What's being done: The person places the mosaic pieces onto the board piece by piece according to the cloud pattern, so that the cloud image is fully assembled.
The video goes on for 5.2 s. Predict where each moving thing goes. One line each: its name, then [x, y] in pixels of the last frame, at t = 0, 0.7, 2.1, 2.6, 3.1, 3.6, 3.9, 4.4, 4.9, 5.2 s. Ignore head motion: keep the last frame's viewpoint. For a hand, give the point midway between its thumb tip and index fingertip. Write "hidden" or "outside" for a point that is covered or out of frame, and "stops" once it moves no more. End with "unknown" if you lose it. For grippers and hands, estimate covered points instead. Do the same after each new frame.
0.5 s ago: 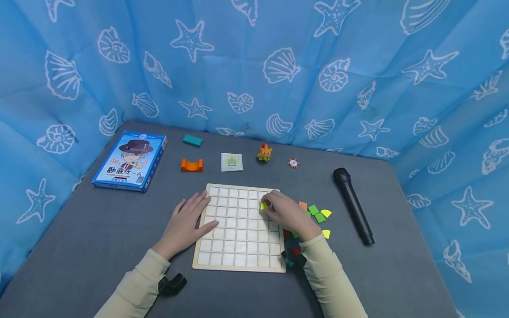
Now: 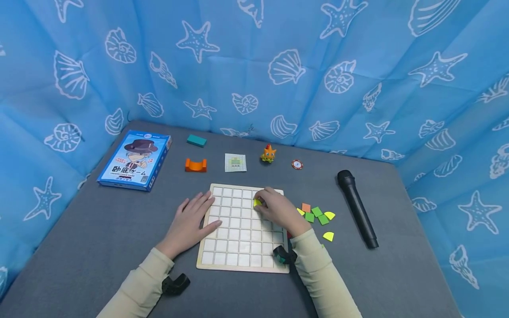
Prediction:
yellow quarter-circle mosaic piece: [328, 236] [328, 236] [328, 236] [327, 235] [326, 236] [325, 236] [322, 229] [283, 209] [269, 212] [267, 212]
right hand: [260, 204] [258, 204] [330, 246] [332, 238] [328, 238] [328, 236] [324, 230] [285, 213] [270, 215] [269, 216]

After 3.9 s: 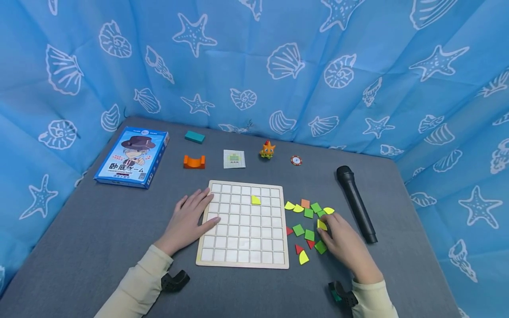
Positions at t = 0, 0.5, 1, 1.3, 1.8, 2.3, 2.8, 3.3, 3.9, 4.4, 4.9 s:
yellow quarter-circle mosaic piece: [321, 225] [282, 206] [267, 209] stops
right hand: [323, 227] [285, 209] [270, 212] [268, 212] [267, 212] [267, 212] [293, 208] [328, 208] [330, 209] [330, 215] [332, 220]

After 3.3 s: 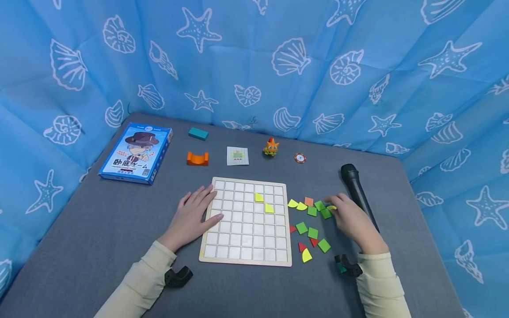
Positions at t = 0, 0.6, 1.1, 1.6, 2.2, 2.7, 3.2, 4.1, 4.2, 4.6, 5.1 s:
yellow quarter-circle mosaic piece: [332, 208] [332, 210] [332, 215] [332, 217] [332, 217] [324, 214] [298, 216] [269, 219] stops
right hand: [332, 207] [334, 208] [334, 214] [337, 219] [334, 217] [326, 216] [301, 219] [271, 222] stops

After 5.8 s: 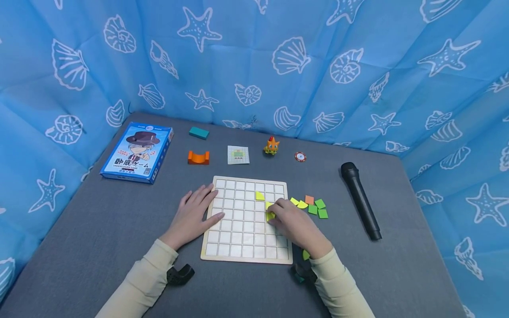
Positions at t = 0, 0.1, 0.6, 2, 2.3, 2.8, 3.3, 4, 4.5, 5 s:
orange square mosaic piece: [309, 200] [309, 200] [309, 200] [309, 200] [309, 199] [311, 196] [308, 194] [271, 191] [250, 195] [250, 194]
right hand: [273, 220] [273, 220] [271, 220] [314, 201] [312, 200] [313, 196] [311, 196] [275, 196] [255, 197] [254, 197]

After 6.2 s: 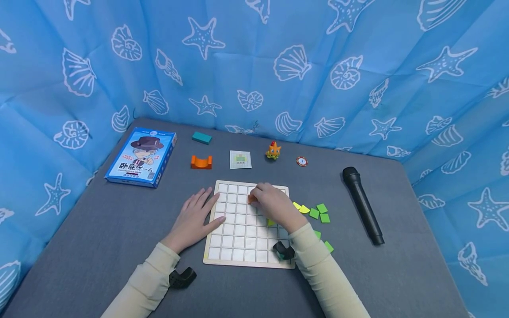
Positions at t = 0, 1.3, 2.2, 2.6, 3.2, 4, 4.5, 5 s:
yellow quarter-circle mosaic piece: [304, 209] [303, 207] [304, 209] [300, 205] [262, 197] [244, 198] stops
right hand: [256, 202] [305, 209] [307, 211] [304, 208] [266, 200] [247, 201] stops

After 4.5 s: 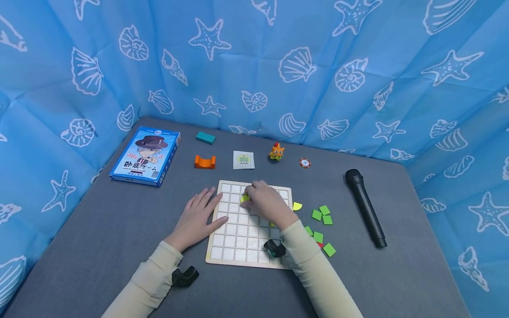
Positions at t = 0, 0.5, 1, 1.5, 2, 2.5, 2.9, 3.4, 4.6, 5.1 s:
yellow quarter-circle mosaic piece: [297, 206] [297, 206] [297, 206] [297, 206] [297, 206] [297, 207] [298, 206] [298, 208] [249, 204] [237, 208]
right hand: [248, 201] [249, 200] [250, 201] [262, 203] [297, 206] [300, 207] [300, 208] [303, 210] [253, 206] [241, 210]

